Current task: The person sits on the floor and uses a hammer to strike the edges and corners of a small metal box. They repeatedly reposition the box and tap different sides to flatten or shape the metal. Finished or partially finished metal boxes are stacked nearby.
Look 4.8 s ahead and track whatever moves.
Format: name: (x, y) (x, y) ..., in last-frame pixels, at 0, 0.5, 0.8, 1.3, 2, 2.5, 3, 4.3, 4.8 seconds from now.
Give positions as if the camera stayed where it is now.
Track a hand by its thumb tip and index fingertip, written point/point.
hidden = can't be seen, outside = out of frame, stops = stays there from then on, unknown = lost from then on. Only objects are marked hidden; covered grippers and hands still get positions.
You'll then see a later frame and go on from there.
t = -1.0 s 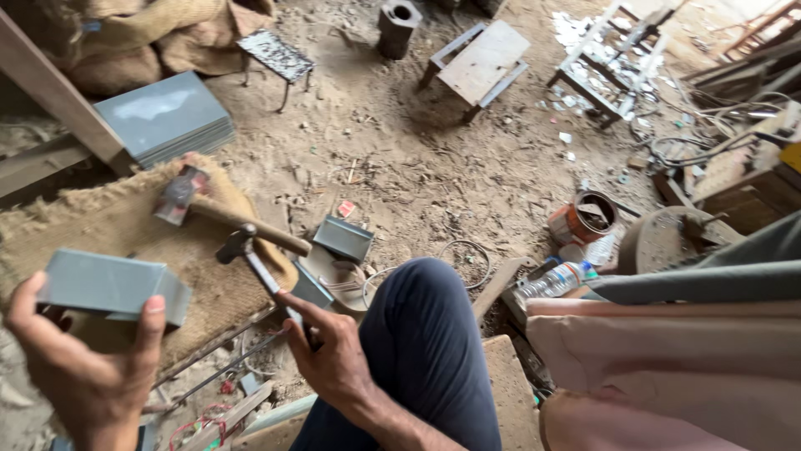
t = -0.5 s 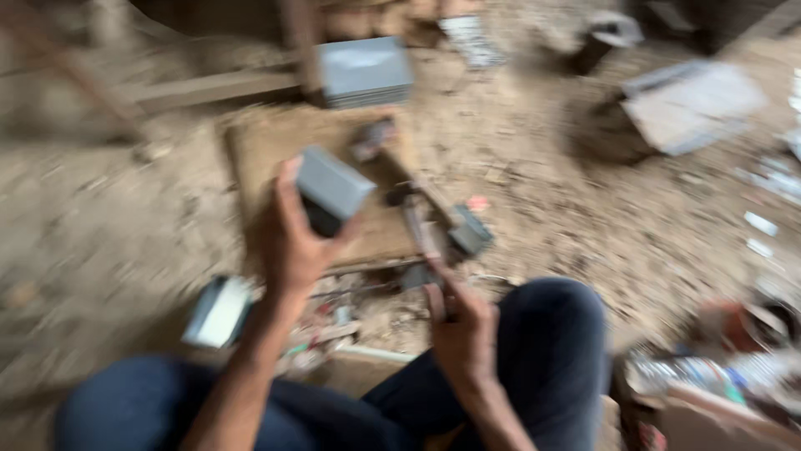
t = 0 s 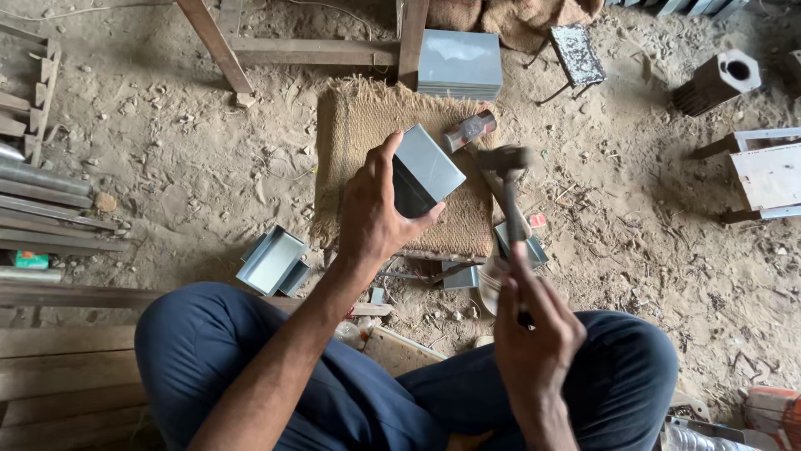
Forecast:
grey sheet-metal box: (425, 169) (422, 171) (416, 165) (418, 159) (416, 161) (409, 162) (433, 171) (392, 177) (391, 174)
small ball-peen hammer with metal handle: (514, 223) (481, 226) (442, 231) (427, 222) (425, 217) (475, 234) (471, 258) (458, 277) (458, 277)
left hand: (442, 204)/(392, 134) (438, 210)/(392, 137) (433, 200)/(400, 123) (435, 197)/(396, 122) (432, 200)/(391, 125) (433, 198)/(386, 144) (449, 210)/(396, 149) (423, 220)/(429, 159) (418, 217)/(421, 156)
right hand: (503, 276)/(514, 243) (491, 280)/(501, 241) (465, 292)/(467, 252) (457, 293)/(463, 251) (452, 287)/(460, 244) (483, 286)/(490, 260) (469, 299)/(482, 263) unknown

